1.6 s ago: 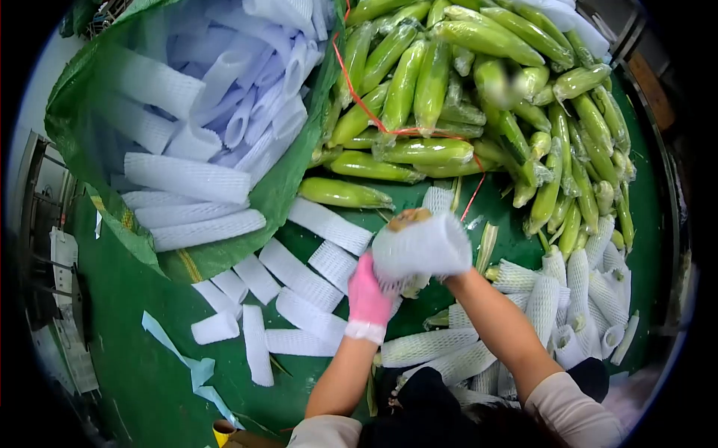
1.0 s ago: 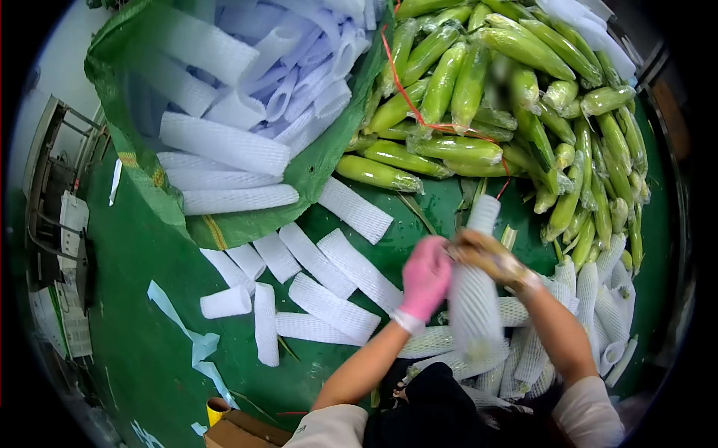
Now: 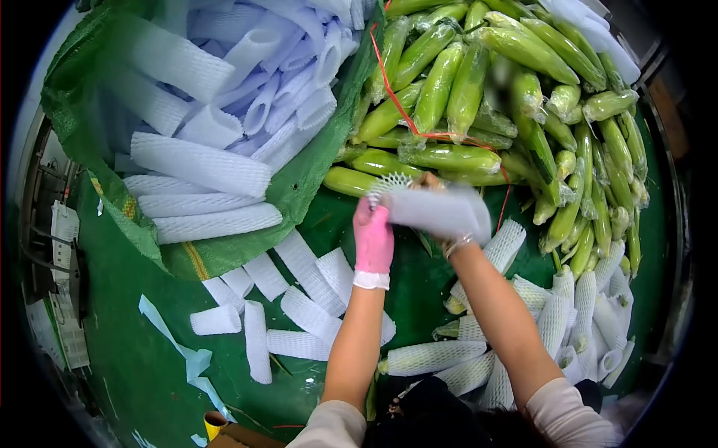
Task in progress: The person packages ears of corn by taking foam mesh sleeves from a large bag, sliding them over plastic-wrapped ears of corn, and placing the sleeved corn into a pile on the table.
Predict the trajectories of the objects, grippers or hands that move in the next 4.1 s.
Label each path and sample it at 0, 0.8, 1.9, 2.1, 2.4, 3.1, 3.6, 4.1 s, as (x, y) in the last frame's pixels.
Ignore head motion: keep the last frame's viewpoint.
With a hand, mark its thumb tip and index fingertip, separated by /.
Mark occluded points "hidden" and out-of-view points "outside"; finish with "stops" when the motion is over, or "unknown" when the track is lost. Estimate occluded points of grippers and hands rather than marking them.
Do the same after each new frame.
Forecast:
white foam mesh sleeve: (435, 211) (433, 239) (492, 381) (506, 419) (466, 338) (466, 338) (466, 338) hidden
plastic-wrapped ear of corn: (357, 183) (413, 259) (491, 378) (506, 419) (466, 338) (466, 338) (466, 338) hidden
white foam mesh sleeve: (342, 280) (342, 280) (342, 280) (342, 280) (366, 306) (513, 269) (489, 198) (454, 320)
plastic-wrapped ear of corn: (449, 158) (449, 158) (449, 158) (449, 158) (449, 158) (449, 158) (449, 158) (452, 249)
left hand: (380, 199)/(383, 190) (388, 253)/(398, 241) (466, 298)/(458, 311) (367, 286)/(354, 282) (355, 292)/(346, 277) (492, 206)/(488, 183) (460, 159)/(457, 168) (436, 239)/(457, 232)
right hand: (408, 189)/(405, 185) (404, 221)/(401, 223) (486, 343)/(478, 337) (493, 411)/(488, 398) (422, 344)/(417, 312) (509, 200)/(496, 198) (486, 159)/(493, 148) (465, 237)/(480, 234)

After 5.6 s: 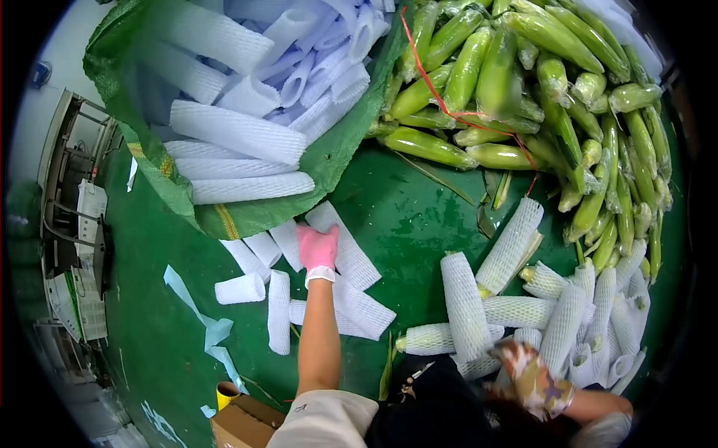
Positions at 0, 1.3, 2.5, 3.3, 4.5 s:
white foam mesh sleeve: (344, 248) (478, 115) (445, 191) (559, 351) (534, 352)
plastic-wrapped ear of corn: (426, 147) (426, 147) (433, 182) (559, 352) (534, 352)
white foam mesh sleeve: (361, 307) (361, 307) (361, 307) (361, 307) (343, 238)
left hand: (330, 225)/(306, 223) (444, 133)/(444, 128) (411, 177)/(419, 177) (421, 244)/(408, 231) (311, 213)/(312, 206)
right hand: (493, 382)/(502, 347) (454, 132)/(448, 119) (429, 160)/(430, 165) (531, 338)/(527, 297) (365, 204)/(359, 206)

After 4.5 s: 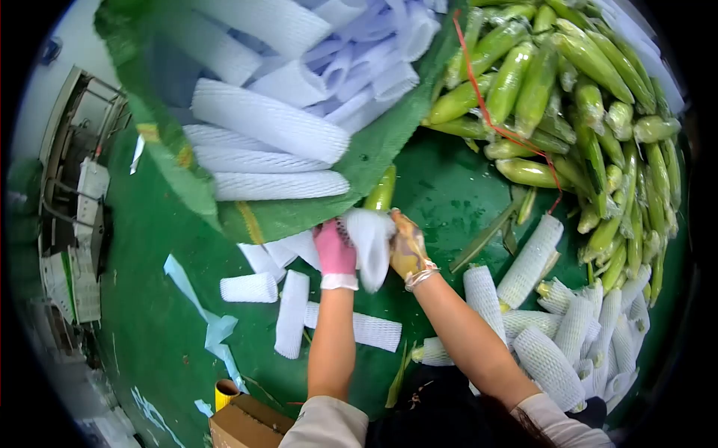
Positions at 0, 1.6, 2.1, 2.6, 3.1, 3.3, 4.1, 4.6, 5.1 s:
white foam mesh sleeve: (369, 244) (425, 246) (591, 361) hidden hidden hidden hidden hidden hidden
plastic-wrapped ear of corn: (380, 193) (425, 250) (596, 382) hidden hidden hidden hidden hidden hidden
white foam mesh sleeve: (361, 328) (361, 328) (361, 328) (361, 328) (465, 269) (502, 264) (529, 261) (507, 195) (532, 222)
plastic-wrapped ear of corn: (533, 174) (533, 174) (533, 174) (533, 174) (533, 174) (533, 174) (533, 174) (533, 174) (543, 192)
left hand: (336, 215)/(338, 208) (405, 232)/(404, 238) (450, 332)/(444, 302) (407, 311)/(410, 294) (499, 208)/(506, 194) (516, 208)/(520, 198) (524, 205)/(528, 206) (522, 161)/(520, 149) (543, 212)/(525, 213)
right hand: (394, 210)/(388, 211) (435, 239)/(443, 215) (531, 353)/(549, 300) (580, 371)/(598, 336) (511, 220)/(512, 210) (525, 208)/(522, 205) (546, 194)/(533, 196) (528, 198)/(530, 193) (540, 216)/(540, 229)

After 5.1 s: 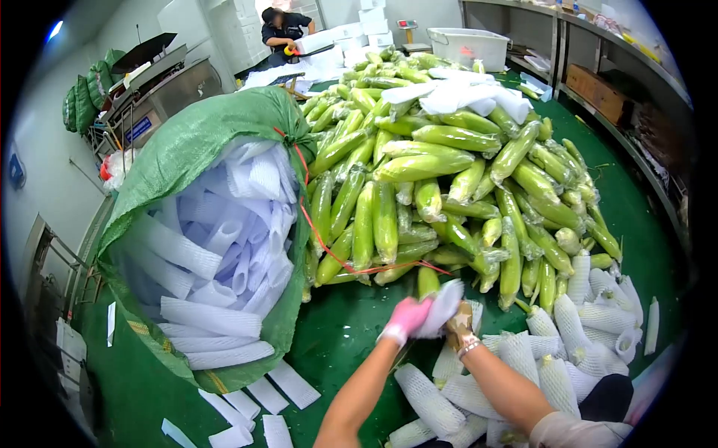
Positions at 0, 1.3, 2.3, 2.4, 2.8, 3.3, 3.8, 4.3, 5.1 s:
white foam mesh sleeve: (440, 309) (426, 358) hidden hidden hidden hidden hidden hidden hidden
plastic-wrapped ear of corn: (429, 287) (424, 357) hidden hidden hidden hidden hidden hidden hidden
white foam mesh sleeve: (293, 383) (293, 383) (370, 377) (404, 373) (376, 373) (385, 342) (406, 336) (413, 349) hidden
plastic-wrapped ear of corn: hidden (402, 299) (402, 299) (402, 299) (402, 299) (402, 299) (395, 329) (413, 358) hidden
white foam mesh sleeve: (276, 431) (276, 431) (276, 431) (276, 431) (276, 431) (276, 431) (276, 431) (276, 431) (397, 399)
left hand: (431, 303)/(422, 310) (443, 378)/(448, 371) (347, 426)/(355, 420) (360, 422)/(369, 418) (367, 334)/(377, 322) (386, 312)/(377, 316) (371, 321)/(384, 320) (370, 330)/(368, 332) (397, 394)/(393, 378)
right hand: (433, 306)/(440, 314) (454, 394)/(459, 349) (364, 425)/(334, 428) (365, 430)/(343, 431) (374, 332)/(373, 325) (403, 321)/(403, 321) (388, 298)/(384, 302) (380, 336)/(377, 329) (417, 389)/(412, 348)

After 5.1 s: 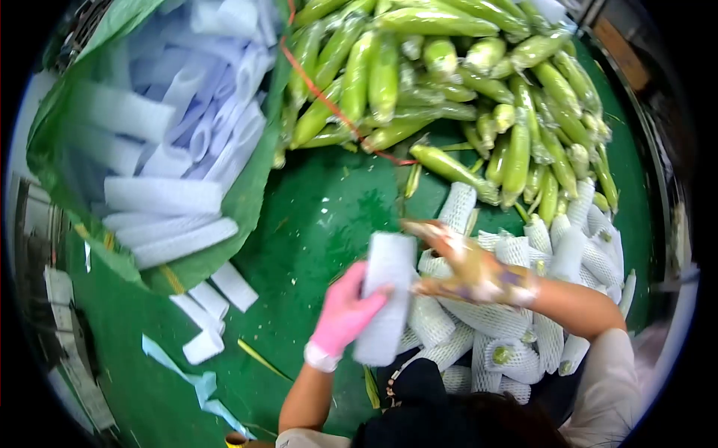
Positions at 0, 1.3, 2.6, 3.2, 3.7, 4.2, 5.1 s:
white foam mesh sleeve: (385, 298) (479, 205) (472, 249) (389, 261) (415, 281) hidden hidden
plastic-wrapped ear of corn: (452, 171) (452, 171) (442, 218) (389, 261) (415, 279) hidden hidden
white foam mesh sleeve: (233, 286) (233, 286) (233, 286) (233, 286) (233, 286) (233, 286) (498, 215)
left hand: (386, 292)/(382, 269) (461, 181)/(443, 193) (407, 173)/(422, 191) (365, 214)/(365, 233) (381, 219)/(389, 224) (232, 302)/(213, 306) (506, 158)/(503, 150)
right hand: (418, 288)/(414, 230) (473, 198)/(476, 195) (416, 176)/(417, 185) (387, 215)/(395, 222) (400, 225)/(390, 216) (587, 303)/(587, 284) (499, 159)/(499, 153)

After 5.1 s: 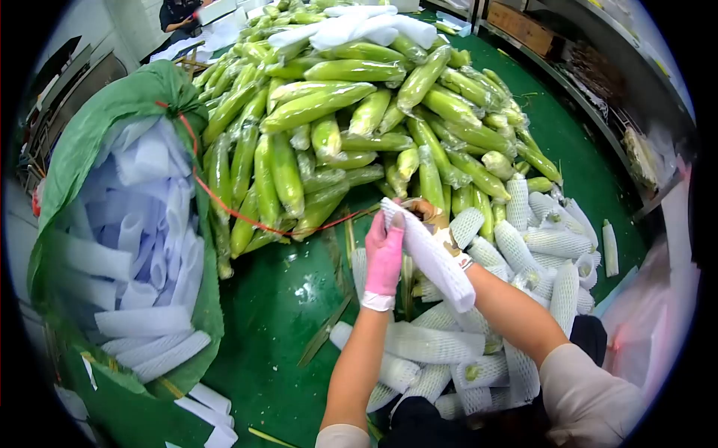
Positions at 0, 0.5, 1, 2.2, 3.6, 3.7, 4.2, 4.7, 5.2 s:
white foam mesh sleeve: (429, 255) (422, 220) (408, 245) hidden (386, 260) (369, 266) (327, 258) (349, 312) (358, 318)
plastic-wrapped ear of corn: hidden hidden hidden hidden hidden (386, 246) (389, 300) (379, 312) (369, 324)
left hand: (399, 216)/(400, 205) (431, 222)/(423, 225) (405, 246)/(412, 253) (380, 309)/(394, 305) (390, 282)/(387, 280) (389, 275)/(401, 272) (394, 294)/(391, 294) (381, 322)/(376, 325) (404, 321)/(395, 318)
right hand: (398, 215)/(397, 210) (435, 214)/(440, 213) (389, 277)/(399, 267) (373, 303)/(375, 285) (396, 292)/(400, 286) (400, 292)/(403, 286) (346, 248)/(345, 244) (386, 296)/(390, 301) (401, 342)/(387, 301)

